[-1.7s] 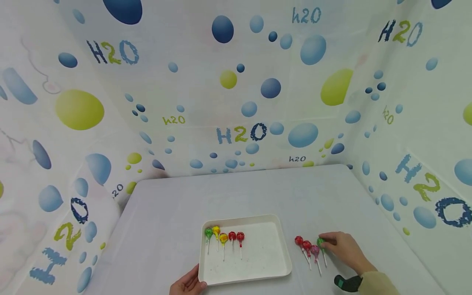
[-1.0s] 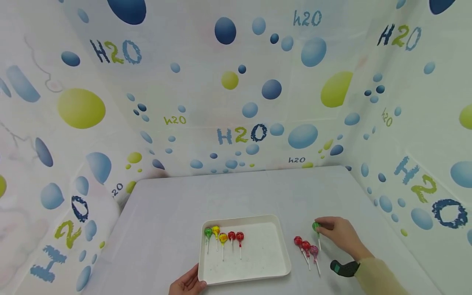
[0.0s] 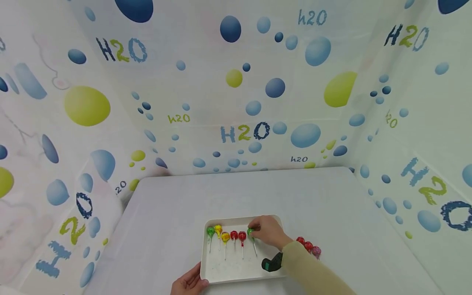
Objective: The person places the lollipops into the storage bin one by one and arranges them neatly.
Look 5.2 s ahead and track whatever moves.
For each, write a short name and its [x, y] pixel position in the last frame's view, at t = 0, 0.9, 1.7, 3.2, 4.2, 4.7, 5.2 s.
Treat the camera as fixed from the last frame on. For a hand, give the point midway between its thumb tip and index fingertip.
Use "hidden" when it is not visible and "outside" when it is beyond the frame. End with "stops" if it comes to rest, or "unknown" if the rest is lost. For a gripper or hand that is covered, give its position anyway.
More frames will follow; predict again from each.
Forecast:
pink lollipop: [316, 252] [316, 252] [316, 252] [318, 253] [314, 232] [273, 223] [258, 235]
right hand: [243, 233] [243, 236] [245, 231] [309, 251] [307, 231] [266, 223] [251, 233]

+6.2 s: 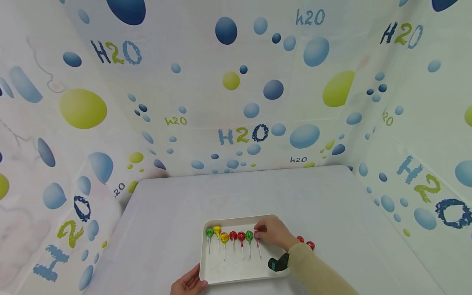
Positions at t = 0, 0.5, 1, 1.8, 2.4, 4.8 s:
red lollipop: [310, 245] [310, 245] [310, 245] [309, 246] [309, 237] [265, 236]
right hand: [248, 233] [264, 222] [294, 223] [303, 245] [303, 236] [258, 234]

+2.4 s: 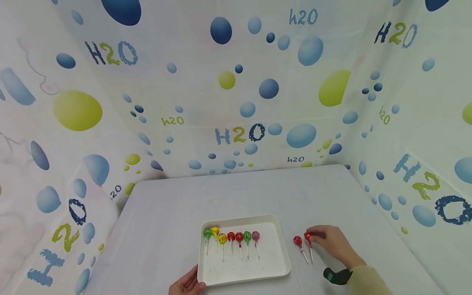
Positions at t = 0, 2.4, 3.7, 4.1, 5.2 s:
red lollipop: [308, 237] [264, 236] stops
red lollipop: [297, 241] [297, 241] [297, 241] [298, 241] [292, 228]
right hand: [302, 235] [257, 235] [291, 233] [292, 240] [287, 228]

